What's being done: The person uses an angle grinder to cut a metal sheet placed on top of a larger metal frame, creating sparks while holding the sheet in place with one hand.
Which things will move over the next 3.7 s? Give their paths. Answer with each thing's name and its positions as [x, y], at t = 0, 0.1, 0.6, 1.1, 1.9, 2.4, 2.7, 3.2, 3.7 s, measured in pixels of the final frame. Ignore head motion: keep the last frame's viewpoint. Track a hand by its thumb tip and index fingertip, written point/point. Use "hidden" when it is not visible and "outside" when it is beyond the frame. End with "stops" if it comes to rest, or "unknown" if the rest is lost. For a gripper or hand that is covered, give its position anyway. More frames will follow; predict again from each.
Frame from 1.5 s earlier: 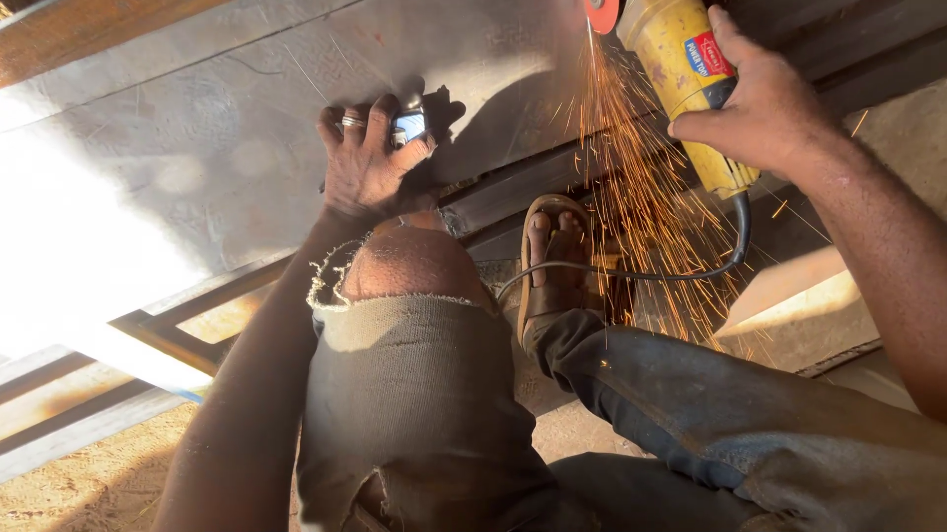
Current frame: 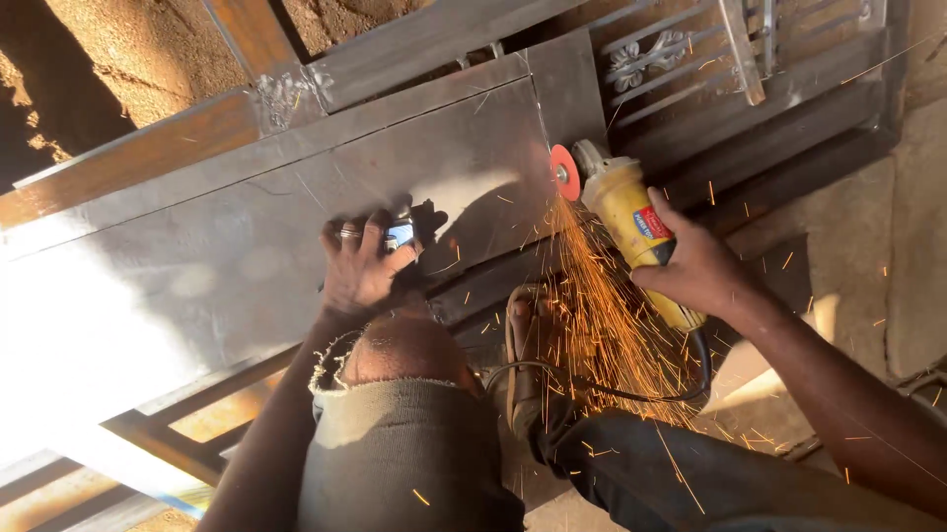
yellow angle grinder: [632, 229] [634, 231] [649, 224] [676, 246] [669, 240] [662, 211] [648, 158] [626, 112] [632, 120]
large grey metal sheet: [281, 244] [282, 242] [283, 229] [285, 223] [292, 228] [271, 191] [256, 192] stops
blue and silver tape measure: [397, 235] [396, 235] [394, 228] [383, 197] [402, 232] [373, 192] stops
left hand: [397, 250]/[416, 232] [393, 249]/[417, 232] [404, 247]/[416, 233] [416, 232]/[406, 197] [424, 254]/[423, 232] [404, 206]/[391, 178] [403, 228]/[393, 180] [401, 221]/[391, 173] [402, 218]/[392, 175]
right hand: [635, 278]/[659, 186] [634, 282]/[656, 188] [651, 279]/[678, 190] [672, 296]/[705, 214] [664, 288]/[700, 203] [664, 267]/[694, 171] [659, 215]/[675, 109] [632, 163]/[649, 69] [644, 178]/[654, 65]

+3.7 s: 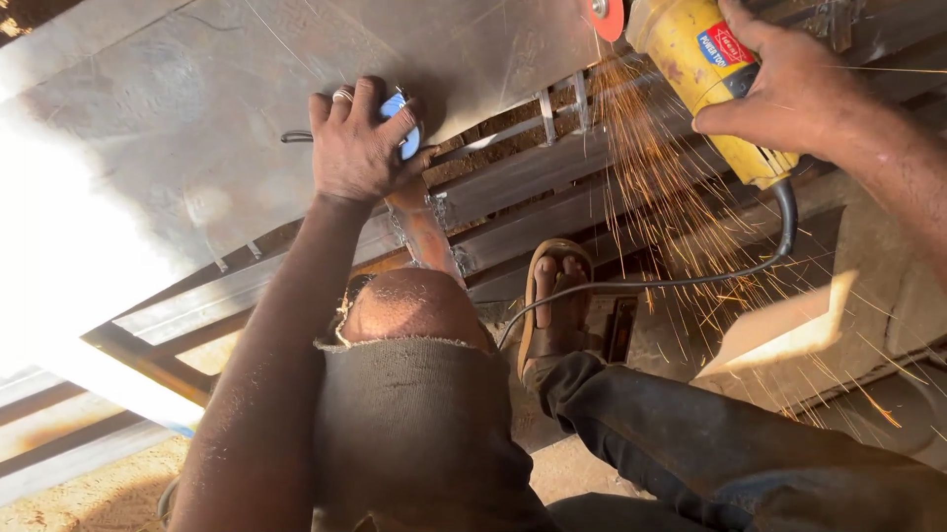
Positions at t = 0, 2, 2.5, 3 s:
yellow angle grinder: [700, 62] [803, 208] [831, 204] [789, 232]
large grey metal sheet: [259, 111] [298, 81] stops
blue and silver tape measure: [395, 124] [633, 184] hidden hidden
left hand: [424, 156]/[418, 106] [622, 241]/[673, 213] [721, 336]/[755, 317] [702, 287]/[721, 268]
right hand: [703, 132]/outside [784, 261]/[744, 218] [762, 246]/[729, 218] [761, 246]/[732, 228]

